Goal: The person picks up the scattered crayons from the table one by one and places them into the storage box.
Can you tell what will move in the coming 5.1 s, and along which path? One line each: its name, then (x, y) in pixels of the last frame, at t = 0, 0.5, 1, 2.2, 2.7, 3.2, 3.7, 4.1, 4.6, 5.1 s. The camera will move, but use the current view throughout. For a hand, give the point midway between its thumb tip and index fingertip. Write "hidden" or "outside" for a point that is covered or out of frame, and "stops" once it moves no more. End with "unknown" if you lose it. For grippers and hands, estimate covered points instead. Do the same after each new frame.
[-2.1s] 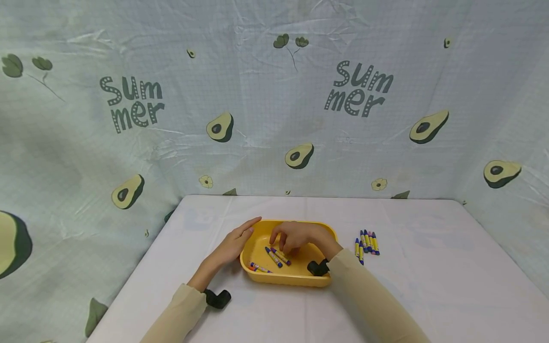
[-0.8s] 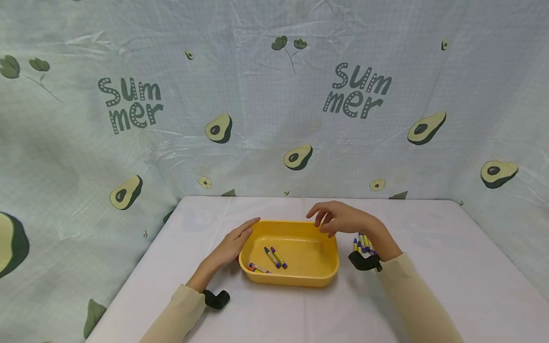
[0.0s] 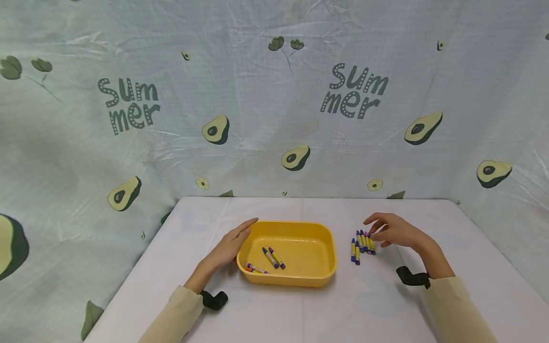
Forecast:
blue crayon with yellow wrapper: (372, 245) (371, 244) (374, 245) (378, 245) (379, 245) (382, 240) (378, 235) (375, 233) (361, 229) (323, 222)
right hand: (362, 232) (365, 236) (370, 239) (369, 241) (373, 242) (375, 237) (371, 232) (367, 230) (352, 228) (315, 221)

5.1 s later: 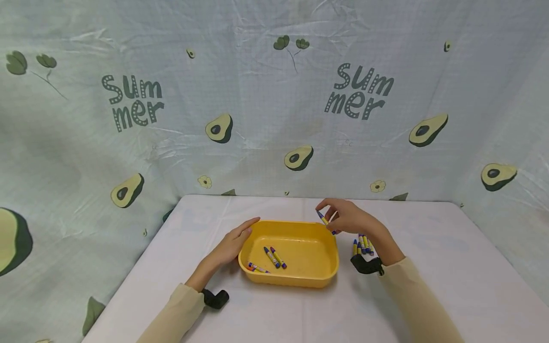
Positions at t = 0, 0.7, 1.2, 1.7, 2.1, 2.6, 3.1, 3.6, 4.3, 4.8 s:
blue crayon with yellow wrapper: (326, 222) (288, 243) (283, 253) (280, 256) stops
right hand: (317, 221) (280, 241) (274, 252) (272, 250) (285, 239) (322, 225) (353, 230) (363, 238) (367, 239) (370, 241)

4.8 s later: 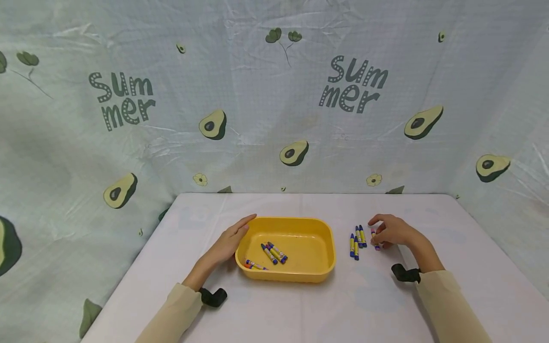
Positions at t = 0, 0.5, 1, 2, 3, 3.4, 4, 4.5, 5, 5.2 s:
pink crayon with yellow wrapper: (376, 239) (378, 238) (376, 234) (372, 227) (331, 217) (306, 224) (292, 240) (286, 246) (282, 250) (282, 251)
right hand: (367, 234) (370, 234) (367, 231) (362, 223) (322, 216) (296, 223) (283, 239) (276, 245) stops

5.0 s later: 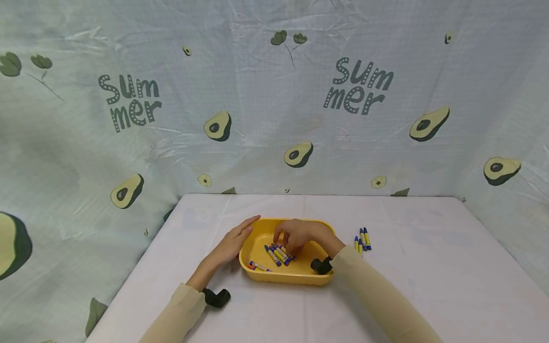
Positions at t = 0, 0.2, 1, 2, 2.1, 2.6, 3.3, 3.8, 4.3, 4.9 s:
dark-tipped crayon with yellow wrapper: (367, 238) (367, 238) (367, 238) (368, 238) (372, 238) (377, 241) (376, 237) (373, 233) (349, 223) (301, 228)
right hand: (277, 249) (278, 246) (327, 221) (364, 232) (367, 231) (370, 237) (368, 232) (363, 228) (339, 218) (293, 225)

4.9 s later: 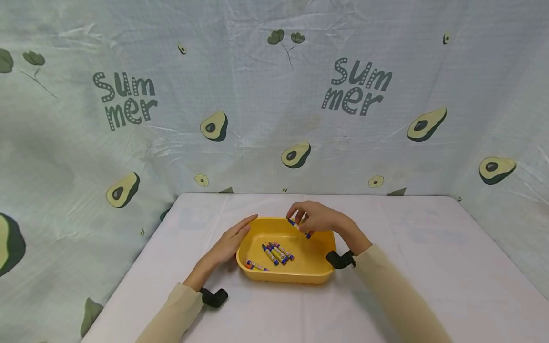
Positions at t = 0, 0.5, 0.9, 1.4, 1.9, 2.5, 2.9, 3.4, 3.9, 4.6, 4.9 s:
dark-tipped crayon with yellow wrapper: (299, 229) (288, 240) (290, 246) (288, 250) (295, 245) stops
right hand: (291, 225) (279, 239) (280, 246) (276, 250) (283, 237) (338, 220) (355, 231) (359, 233) stops

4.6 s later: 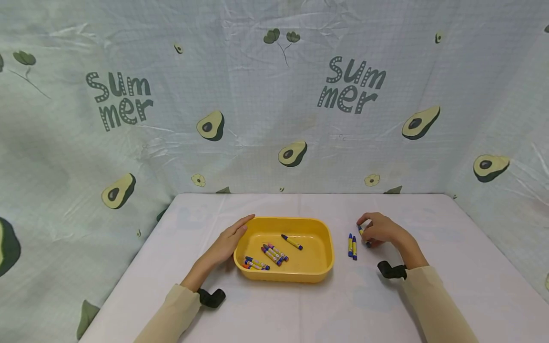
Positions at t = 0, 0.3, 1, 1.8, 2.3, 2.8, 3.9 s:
blue crayon with yellow wrapper: (364, 235) (363, 233) (362, 230) (359, 224) (347, 220) (312, 218) (281, 251)
right hand: (356, 232) (357, 230) (354, 226) (349, 221) (338, 217) (303, 216) (274, 247)

